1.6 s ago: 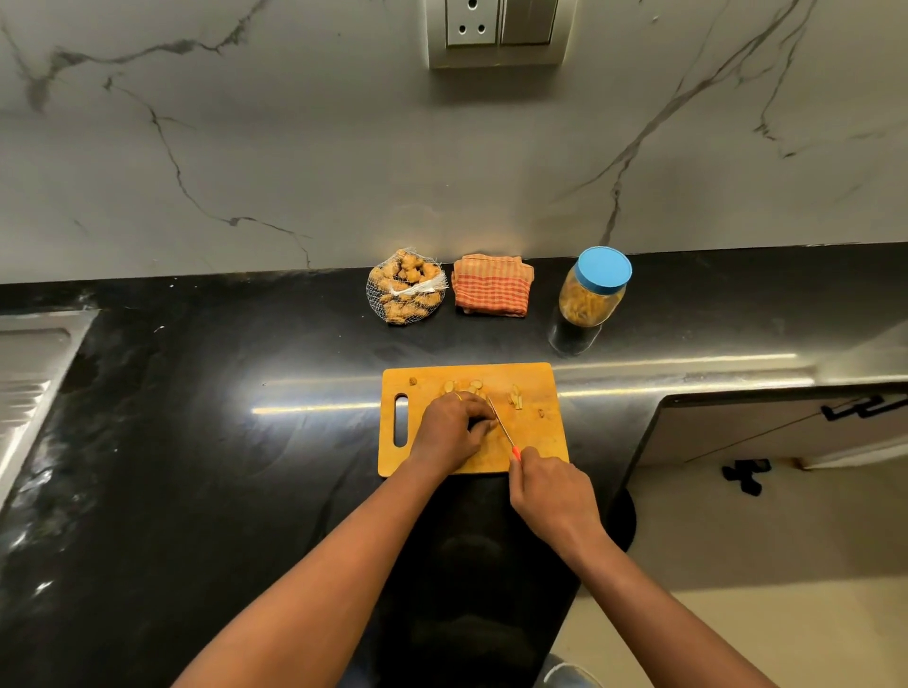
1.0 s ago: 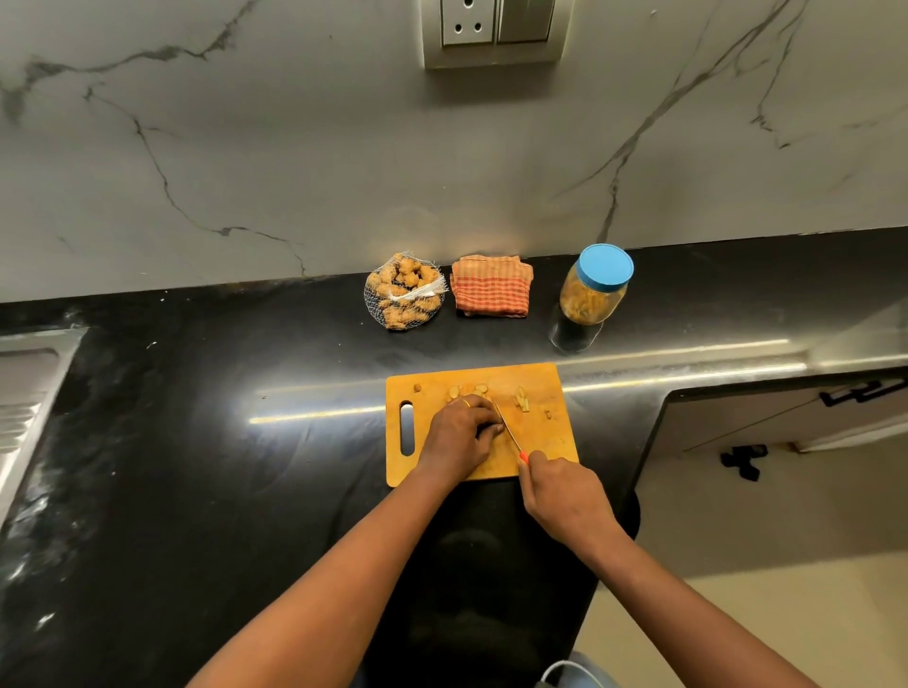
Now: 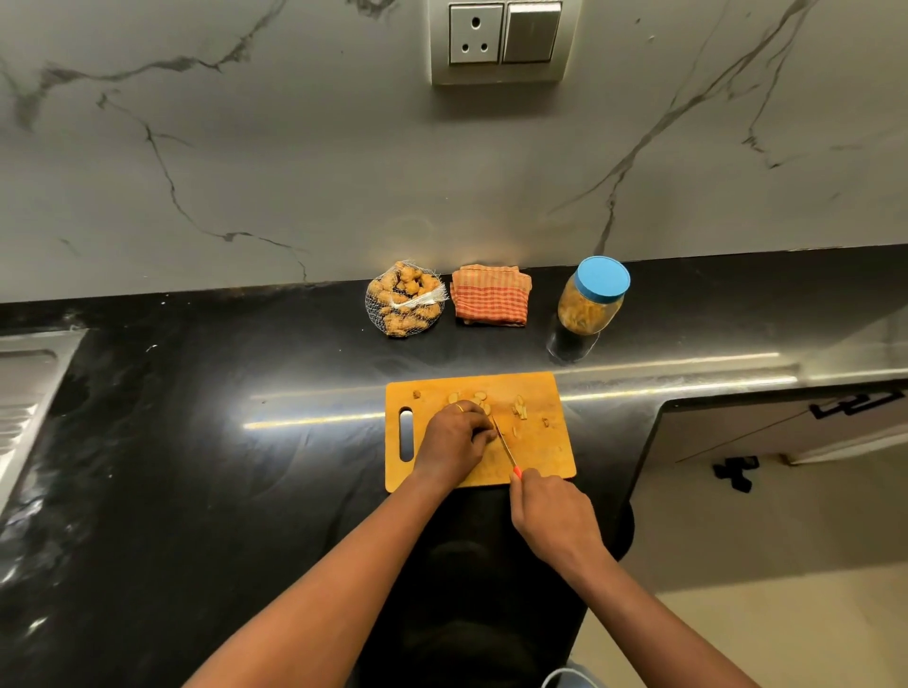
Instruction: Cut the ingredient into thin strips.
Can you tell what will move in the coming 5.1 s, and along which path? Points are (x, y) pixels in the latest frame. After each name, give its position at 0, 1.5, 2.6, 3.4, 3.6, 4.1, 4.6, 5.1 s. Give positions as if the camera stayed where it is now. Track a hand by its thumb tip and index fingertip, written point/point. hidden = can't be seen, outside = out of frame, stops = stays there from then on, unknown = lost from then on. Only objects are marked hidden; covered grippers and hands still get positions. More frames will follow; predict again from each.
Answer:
small knife with orange handle: (512, 461) (527, 449) (520, 459) (518, 461) (517, 463) (513, 451) (528, 461) (512, 456)
right hand: (510, 471)/(522, 493) (524, 458)/(535, 480) (517, 467)/(526, 487) (516, 468)/(525, 489) (516, 469)/(524, 490) (520, 463)/(523, 476) (526, 468)/(534, 489) (511, 463)/(520, 484)

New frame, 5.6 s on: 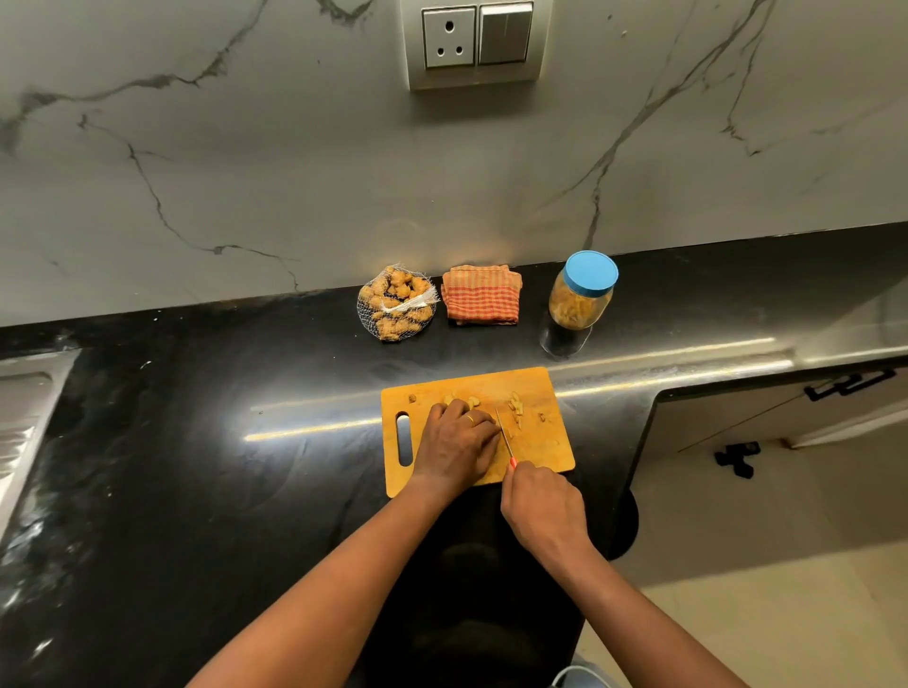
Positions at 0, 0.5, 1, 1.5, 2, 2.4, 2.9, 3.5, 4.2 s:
left hand: (498, 435)/(493, 434) (497, 435)/(493, 431) (498, 435)/(492, 434) (497, 436)/(492, 435) (495, 440)/(493, 433) (493, 440)/(494, 433) (494, 439)/(493, 435) (485, 442)/(478, 434) (476, 427)/(475, 419)

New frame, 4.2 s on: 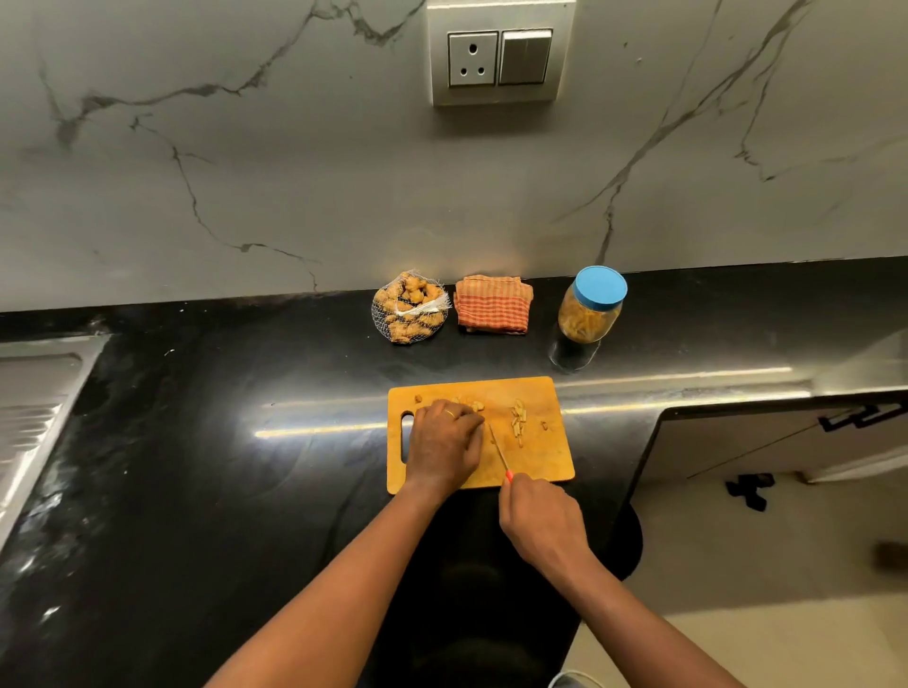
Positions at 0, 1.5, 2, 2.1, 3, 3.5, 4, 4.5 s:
small knife with orange handle: (505, 465) (525, 452) (517, 465) (516, 468) stops
left hand: (479, 431)/(479, 423) (488, 424)/(490, 416) (488, 444)/(492, 427) (493, 444)/(491, 431) stops
right hand: (503, 475)/(515, 494) (523, 460)/(532, 484) (515, 473)/(525, 496) (514, 476)/(524, 497) stops

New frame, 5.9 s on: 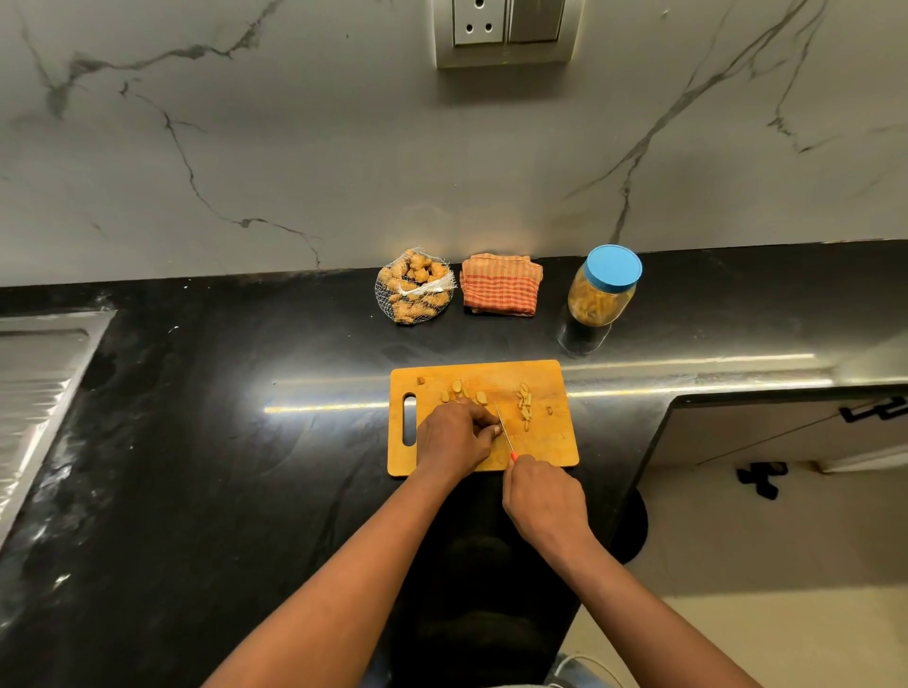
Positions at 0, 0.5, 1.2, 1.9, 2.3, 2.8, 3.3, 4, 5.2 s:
ginger slice: hidden hidden hidden hidden hidden hidden (496, 396) (496, 422) (494, 424)
left hand: (501, 424)/(495, 419) (499, 425)/(493, 421) (497, 427)/(495, 423) (493, 428)/(492, 423) (487, 430)/(485, 426) (491, 398)/(480, 374) (496, 390)/(496, 382) (503, 420)/(492, 407) (496, 425)/(492, 414)
right hand: (513, 460)/(521, 475) (518, 461)/(527, 482) (512, 467)/(522, 484) (514, 465)/(524, 483) (512, 471)/(523, 488) (522, 457)/(530, 485) (523, 459)/(531, 500) (520, 460)/(528, 497) (510, 465)/(520, 486)

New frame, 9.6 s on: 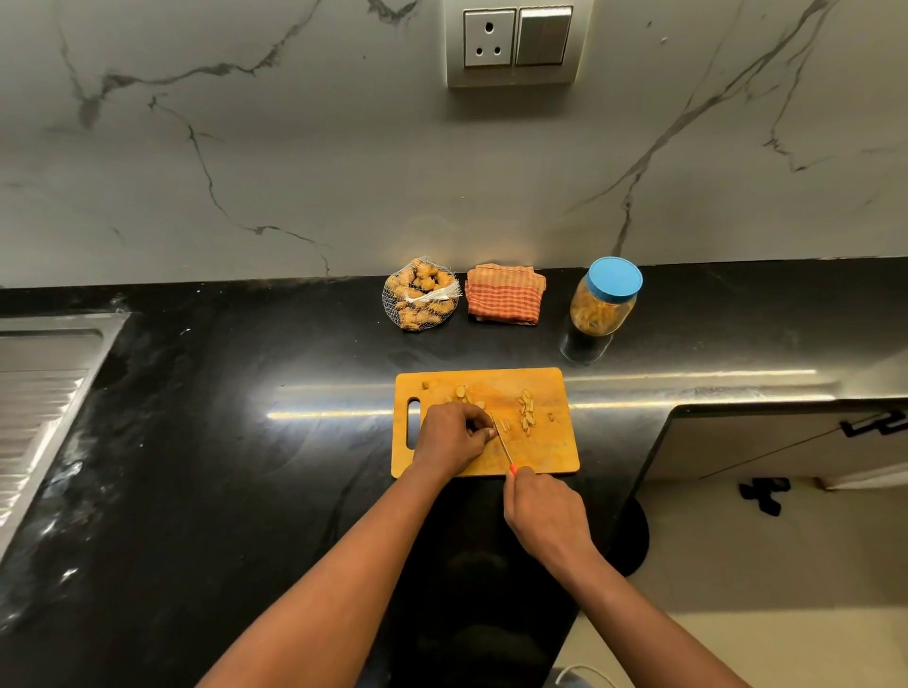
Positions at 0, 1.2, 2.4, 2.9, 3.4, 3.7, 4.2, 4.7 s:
small knife with orange handle: (509, 461) (507, 459) (527, 450) (521, 455) (519, 452) (516, 453) (510, 454) (506, 450)
ginger slice: hidden hidden hidden (477, 404) (488, 424) stops
left hand: (494, 430)/(490, 424) (486, 428)/(489, 426) (487, 428)/(487, 423) (480, 400)/(478, 390) (501, 426)/(481, 413) (499, 430)/(485, 413) stops
right hand: (507, 467)/(517, 487) (505, 468)/(517, 488) (524, 459)/(534, 480) (518, 465)/(527, 488) (517, 461)/(525, 485) (514, 462)/(523, 484) (508, 462)/(518, 483) (507, 457)/(514, 476)

